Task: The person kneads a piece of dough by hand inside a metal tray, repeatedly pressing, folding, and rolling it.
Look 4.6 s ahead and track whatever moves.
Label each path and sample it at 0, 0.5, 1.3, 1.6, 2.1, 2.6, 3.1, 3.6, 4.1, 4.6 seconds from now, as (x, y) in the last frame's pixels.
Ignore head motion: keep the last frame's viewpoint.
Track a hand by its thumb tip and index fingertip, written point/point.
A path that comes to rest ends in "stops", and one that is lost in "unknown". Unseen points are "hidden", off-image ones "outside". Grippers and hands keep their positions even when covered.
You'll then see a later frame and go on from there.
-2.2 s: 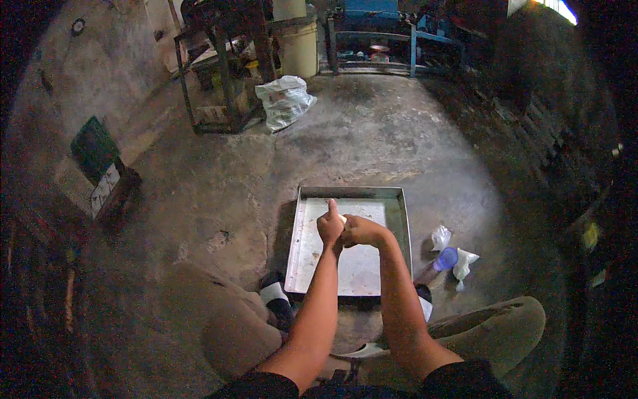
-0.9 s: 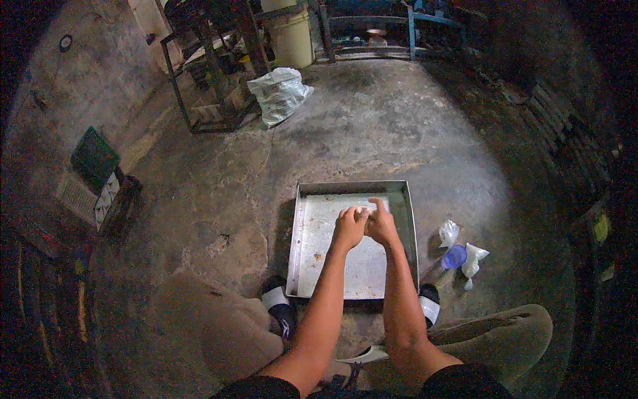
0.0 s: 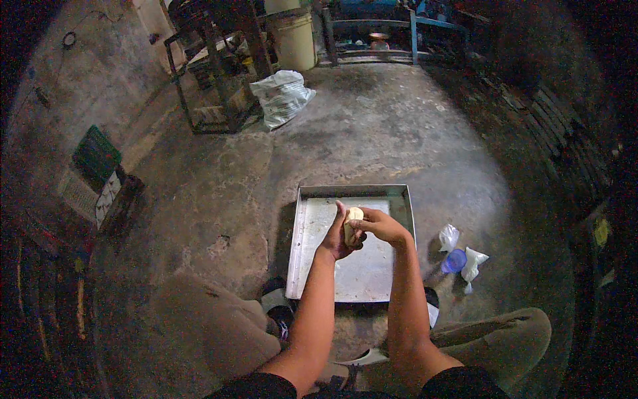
pale lump of dough: (353, 221) (359, 223) (371, 249) (373, 251) (346, 239) (348, 222) (353, 227) (364, 236) (368, 222) (359, 222)
left hand: (338, 203)/(365, 217) (374, 244)/(374, 237) (373, 266)/(365, 266) (376, 262)/(362, 262) (344, 227)/(353, 232) (344, 226)/(362, 219) (341, 220)/(354, 240) (351, 222)/(353, 232) (380, 241)/(371, 233) (348, 213)/(364, 234)
right hand: (353, 223)/(348, 221) (349, 226)/(352, 220) (380, 210)/(378, 227) (383, 216)/(373, 227) (370, 208)/(358, 212) (359, 218)/(361, 223) (344, 223)/(344, 233) (380, 206)/(371, 211) (387, 201)/(366, 211) (355, 207)/(345, 210)

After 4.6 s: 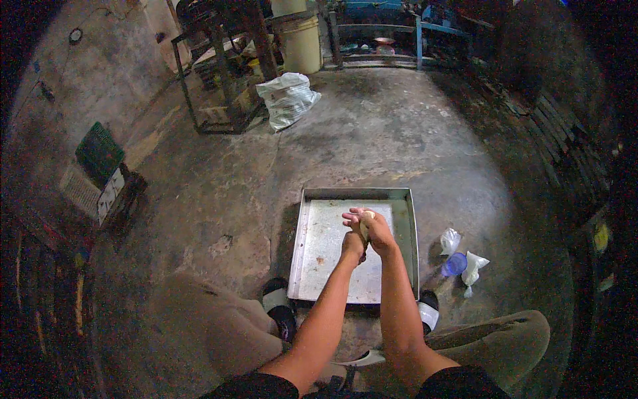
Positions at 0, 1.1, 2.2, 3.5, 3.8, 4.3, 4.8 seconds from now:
pale lump of dough: (365, 224) (352, 225) (360, 224) (350, 208) (381, 213) (390, 214) (369, 208)
left hand: (354, 215)/(369, 236) (336, 208)/(355, 212) (331, 208)/(339, 200) (335, 204)/(356, 206) (377, 206)/(389, 209) (382, 210)/(383, 203) (373, 210)/(368, 199)
right hand: (362, 209)/(352, 212) (363, 217)/(357, 211) (379, 200)/(360, 214) (350, 203)/(352, 206) (391, 204)/(375, 205) (405, 199)/(391, 212) (381, 195)/(378, 208)

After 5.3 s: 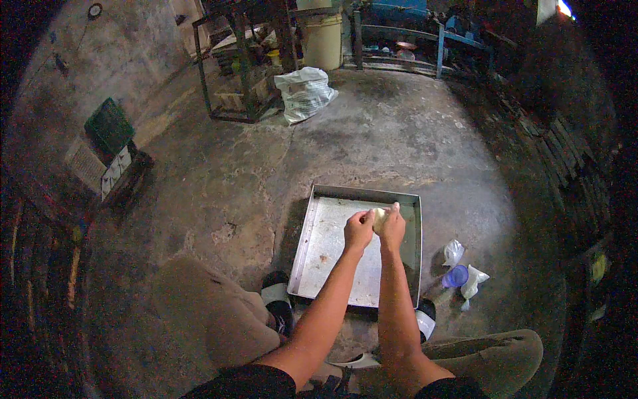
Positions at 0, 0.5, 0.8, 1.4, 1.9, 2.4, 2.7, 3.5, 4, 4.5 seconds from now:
pale lump of dough: (379, 219) (383, 218) (398, 218) (403, 218) (348, 222) (362, 215) (388, 215) (364, 203) (367, 212) (372, 222)
left hand: (371, 211)/(370, 218) (379, 211)/(370, 214) (386, 212)/(366, 204) (397, 221)/(393, 208) (339, 197)/(346, 209) (334, 191)/(347, 186) (356, 200)/(360, 203) (364, 197)/(355, 195) (351, 193)/(360, 209) (371, 201)/(360, 192)
right hand: (397, 203)/(384, 210) (407, 193)/(384, 209) (434, 199)/(405, 205) (428, 207)/(405, 207) (368, 224)/(369, 198) (363, 213)/(359, 203) (394, 215)/(389, 202) (368, 202)/(369, 204) (378, 192)/(361, 201) (379, 201)/(369, 211)

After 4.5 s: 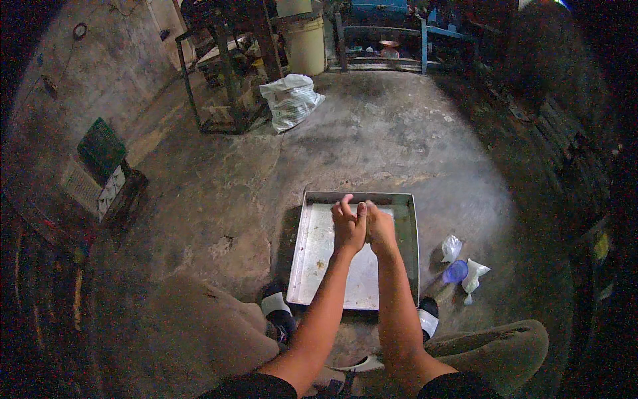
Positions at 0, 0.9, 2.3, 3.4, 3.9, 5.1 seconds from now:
pale lump of dough: (367, 224) (336, 221) (355, 220) (367, 220) (347, 215) (379, 223)
left hand: (364, 203)/(353, 195) (313, 196)/(326, 209) (348, 200)/(354, 204) (353, 196)/(377, 189) (342, 197)/(346, 200) (357, 198)/(372, 193)
right hand: (373, 202)/(363, 213) (373, 194)/(362, 193) (381, 191)/(361, 203) (383, 193)/(366, 208) (370, 196)/(350, 206) (401, 189)/(385, 211)

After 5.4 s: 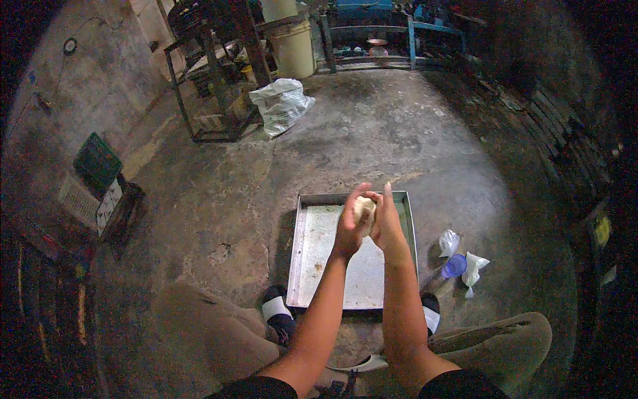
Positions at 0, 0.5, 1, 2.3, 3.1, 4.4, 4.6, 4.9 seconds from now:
pale lump of dough: (363, 209) (339, 207) (339, 217) (335, 215) (387, 221) (345, 214) (355, 215) (376, 225)
left hand: (363, 208)/(367, 188) (327, 197)/(339, 200) (323, 196)/(341, 209) (347, 208)/(348, 224) (353, 222)/(351, 213) (354, 218)/(356, 221) (359, 226)/(358, 226) (378, 240)/(372, 244)
right hand: (389, 183)/(366, 194) (354, 197)/(337, 200) (345, 198)/(333, 208) (347, 209)/(351, 204) (386, 203)/(381, 208) (349, 213)/(359, 200) (346, 224)/(349, 212) (366, 220)/(362, 217)

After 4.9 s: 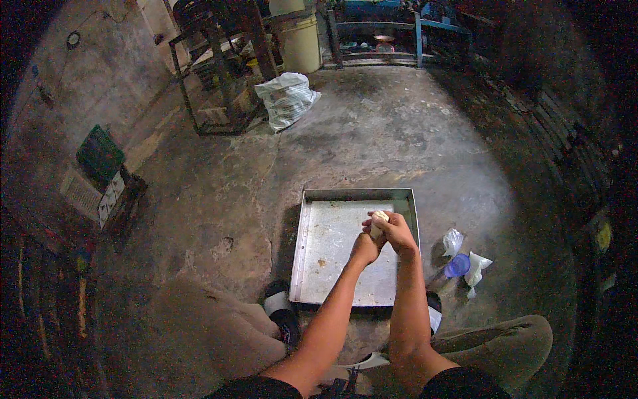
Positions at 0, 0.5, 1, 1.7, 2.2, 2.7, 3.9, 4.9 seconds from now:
pale lump of dough: (379, 222) (386, 239) (386, 240) (331, 229) (343, 225) (369, 225) (370, 214) (370, 217)
left hand: (380, 238)/(373, 242) (387, 255)/(383, 253) (377, 255)/(368, 261) (324, 217)/(335, 216) (359, 219)/(355, 228) (371, 237)/(366, 228) (380, 219)/(372, 209) (376, 231)/(374, 233)
right hand: (369, 217)/(364, 214) (408, 204)/(396, 217) (389, 212)/(377, 218) (350, 237)/(343, 230) (372, 214)/(372, 214) (356, 231)/(364, 237) (384, 196)/(366, 214) (363, 210)/(364, 219)

